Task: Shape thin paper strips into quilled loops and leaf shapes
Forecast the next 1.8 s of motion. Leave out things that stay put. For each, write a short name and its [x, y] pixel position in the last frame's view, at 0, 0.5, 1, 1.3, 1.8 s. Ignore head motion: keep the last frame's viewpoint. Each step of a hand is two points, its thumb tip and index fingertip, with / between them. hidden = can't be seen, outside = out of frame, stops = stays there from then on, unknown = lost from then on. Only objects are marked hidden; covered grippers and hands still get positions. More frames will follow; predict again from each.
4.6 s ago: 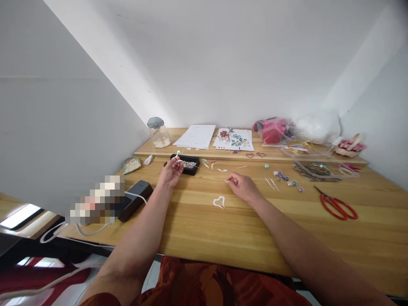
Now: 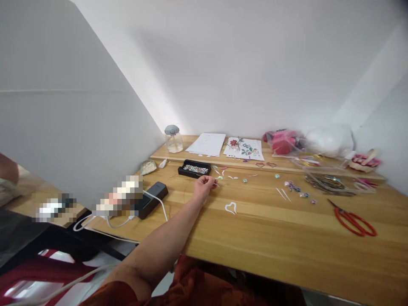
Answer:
white and green looped paper piece: [218, 179] [223, 177] [240, 176] [246, 175] [235, 170]
left hand: [219, 176]/[216, 179] [220, 175]/[216, 179] [235, 176]/[233, 179] [241, 174]/[241, 175] [231, 169]/[231, 171]

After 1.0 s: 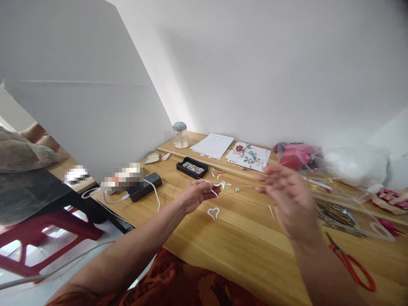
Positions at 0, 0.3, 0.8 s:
left hand: [215, 184]/[213, 186] [219, 183]/[219, 185] [211, 177]/[213, 179]
right hand: [268, 184]/[267, 171] [226, 194]/[228, 175] [214, 181]/[214, 178]

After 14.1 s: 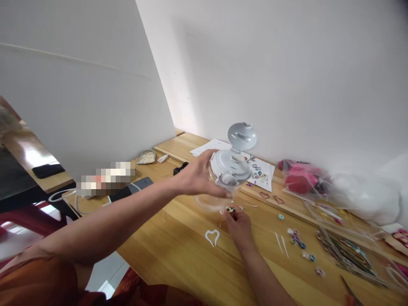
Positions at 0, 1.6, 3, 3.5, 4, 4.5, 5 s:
clear bottle with grey flip lid: [223, 178] [176, 137] stops
left hand: [229, 196]/[230, 154] [178, 137]/[169, 131] [162, 109]/[166, 119] [170, 105]/[176, 113] [179, 127]/[181, 125] [182, 136]/[181, 127] [288, 269]/[300, 263]

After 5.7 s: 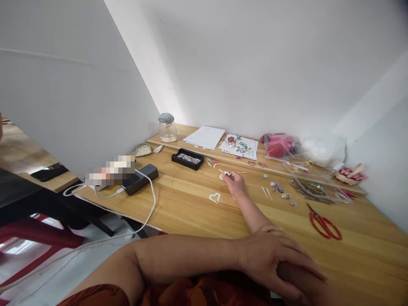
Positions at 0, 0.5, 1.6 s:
white and green looped paper piece: [227, 174] [232, 172] [248, 170]
left hand: [310, 304]/[327, 278] outside outside/[330, 294]
right hand: [222, 174]/[224, 176] [226, 171]/[230, 176] [248, 167]/[249, 171]

